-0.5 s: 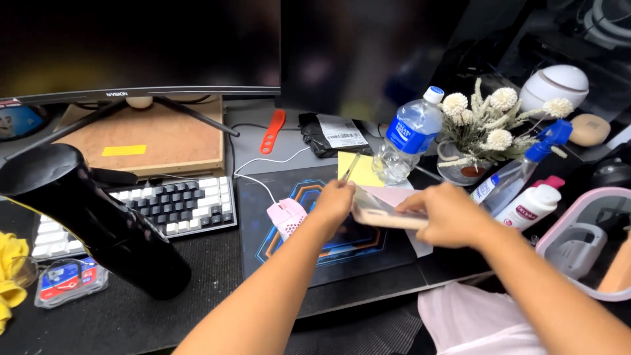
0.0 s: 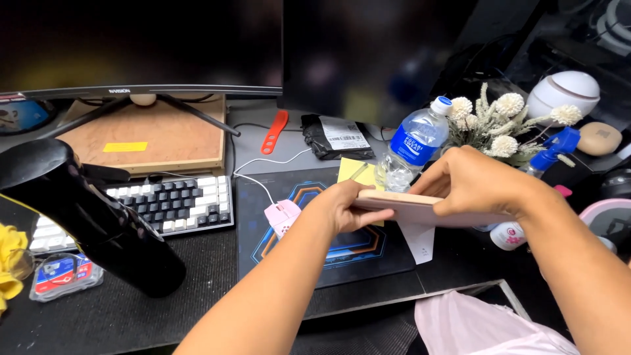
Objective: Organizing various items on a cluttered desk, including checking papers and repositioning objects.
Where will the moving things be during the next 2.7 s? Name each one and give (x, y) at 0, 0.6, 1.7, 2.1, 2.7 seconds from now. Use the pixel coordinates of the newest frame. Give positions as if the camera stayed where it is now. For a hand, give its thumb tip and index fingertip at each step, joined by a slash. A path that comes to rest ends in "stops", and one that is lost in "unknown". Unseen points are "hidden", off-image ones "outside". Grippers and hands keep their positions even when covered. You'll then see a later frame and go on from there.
tablet in pink case: (429, 209) (408, 253) (401, 256) (407, 246) (409, 197)
left hand: (366, 187)/(379, 191) (356, 221)/(331, 191) (343, 228)/(335, 202) (340, 225)/(343, 219) (312, 183)/(335, 192)
right hand: (436, 210)/(408, 193) (414, 272)/(382, 214) (407, 265)/(372, 234) (410, 237)/(387, 214) (415, 197)/(413, 178)

